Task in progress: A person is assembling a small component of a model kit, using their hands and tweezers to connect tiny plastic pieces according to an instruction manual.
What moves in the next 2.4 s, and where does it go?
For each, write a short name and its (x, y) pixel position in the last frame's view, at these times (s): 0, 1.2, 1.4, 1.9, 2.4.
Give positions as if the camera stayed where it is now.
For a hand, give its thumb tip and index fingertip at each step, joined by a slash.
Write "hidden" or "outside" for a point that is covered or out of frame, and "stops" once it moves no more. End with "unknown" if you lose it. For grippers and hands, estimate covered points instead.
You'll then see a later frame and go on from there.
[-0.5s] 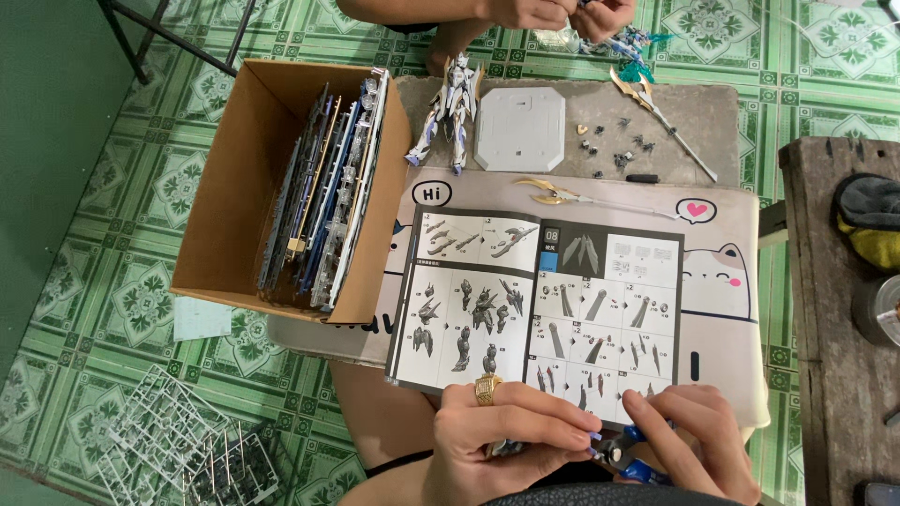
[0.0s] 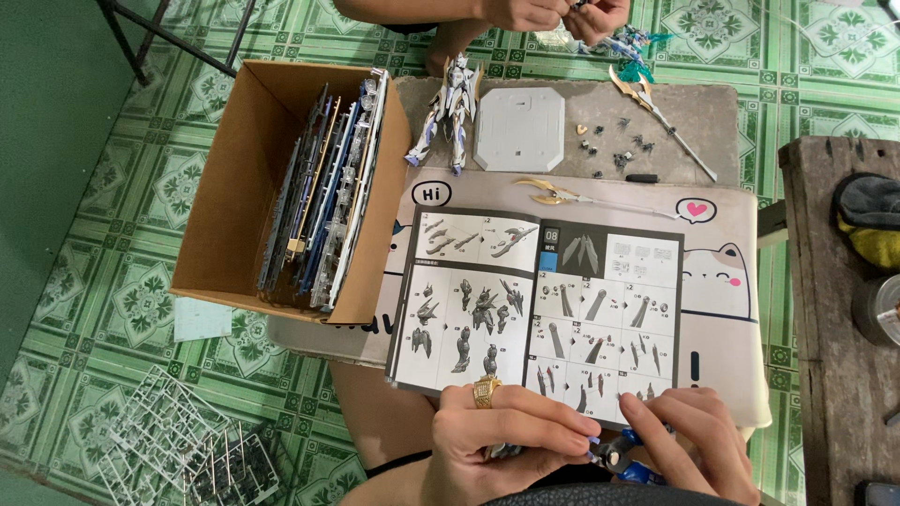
blue-handled nippers: (623, 455) (615, 442) (614, 439) stops
tiny blue plastic model piece: (593, 440) (587, 407) (584, 399) stops
left hand: (583, 452)/(581, 447) (568, 420)/(577, 412) (565, 414)/(576, 408) stops
right hand: (634, 447)/(629, 390) (631, 455)/(574, 422) (631, 452)/(573, 417) (633, 447)/(576, 410) (634, 446)/(577, 411)

